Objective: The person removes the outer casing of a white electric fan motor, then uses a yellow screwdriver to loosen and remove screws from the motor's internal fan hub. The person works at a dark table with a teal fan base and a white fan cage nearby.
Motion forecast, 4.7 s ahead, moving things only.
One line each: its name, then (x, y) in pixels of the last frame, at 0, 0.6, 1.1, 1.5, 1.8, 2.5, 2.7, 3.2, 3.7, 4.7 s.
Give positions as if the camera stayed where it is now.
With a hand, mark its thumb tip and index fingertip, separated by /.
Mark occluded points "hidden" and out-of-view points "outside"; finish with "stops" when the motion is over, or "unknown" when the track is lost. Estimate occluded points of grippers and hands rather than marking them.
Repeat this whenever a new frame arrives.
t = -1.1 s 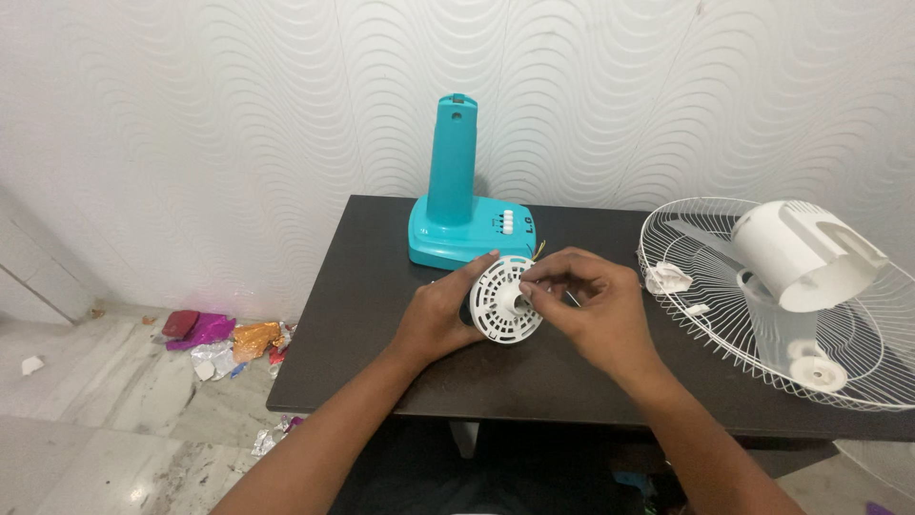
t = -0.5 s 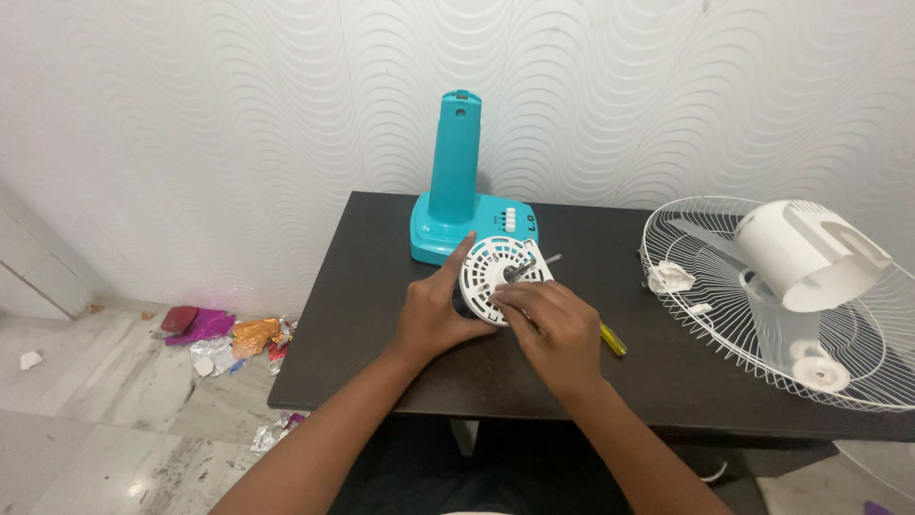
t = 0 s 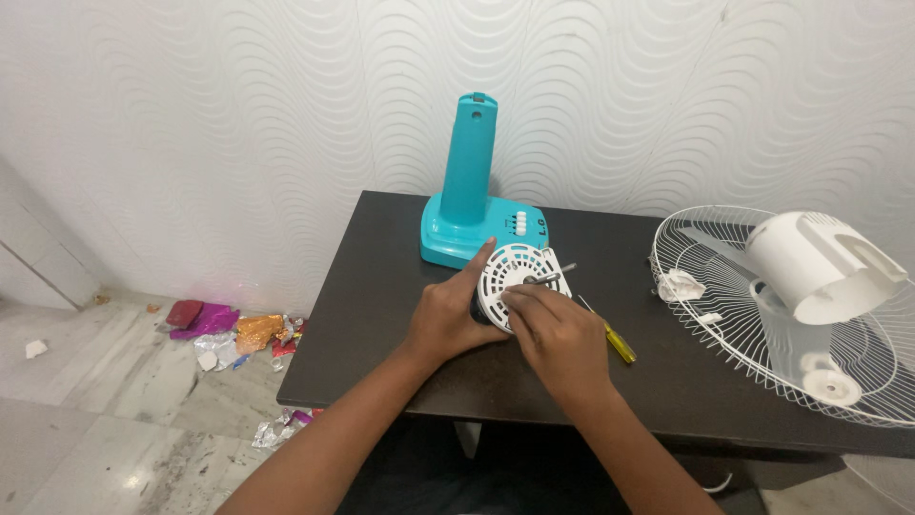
fan motor with round white slotted cover: (515, 286) (514, 285) (511, 280) (507, 277) (507, 277) (501, 271) (503, 274) (512, 294) (520, 308) (525, 310)
yellow screwdriver: (612, 335) (612, 335) (612, 335) (612, 335) (612, 335) (612, 335) (612, 335) (632, 301) (554, 350) (569, 367)
left hand: (516, 331)/(489, 235) (518, 327)/(490, 236) (513, 322)/(486, 232) (512, 320)/(481, 228) (511, 321)/(479, 227) (502, 315)/(467, 226) (504, 316)/(470, 227) (510, 328)/(491, 239) (516, 338)/(510, 260) (512, 332)/(522, 266)
right hand: (510, 313)/(507, 298) (508, 306)/(508, 292) (510, 294)/(506, 287) (508, 296)/(503, 285) (505, 297)/(499, 282) (582, 306)/(562, 284) (605, 321)/(617, 301) (648, 306)/(647, 283) (576, 357)/(566, 328) (561, 361)/(584, 354)

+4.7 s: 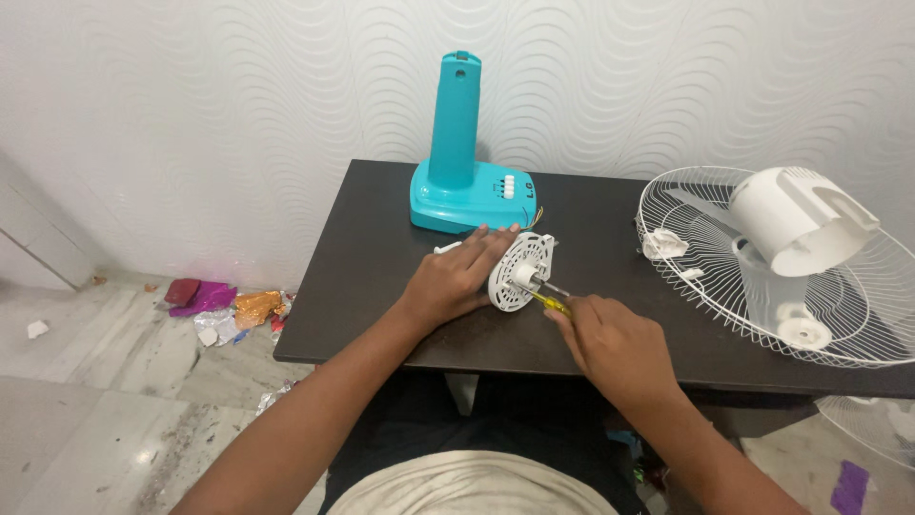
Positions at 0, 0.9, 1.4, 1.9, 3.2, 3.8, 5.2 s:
fan motor with round white slotted cover: (516, 270) (515, 266) (514, 263) (512, 259) (505, 253) stops
yellow screwdriver: (550, 300) (546, 281) (540, 273) (532, 265) (532, 259) (523, 257) (519, 256)
left hand: (504, 293)/(513, 227) (508, 295)/(500, 223) (509, 294)/(496, 220) (512, 295)/(494, 210) (506, 292)/(483, 201) stops
right hand: (550, 316)/(572, 309) (540, 298)/(572, 301) (553, 301)/(558, 284) (544, 298)/(553, 287) (535, 288)/(549, 252) (538, 290)/(544, 255) (536, 282)/(556, 279)

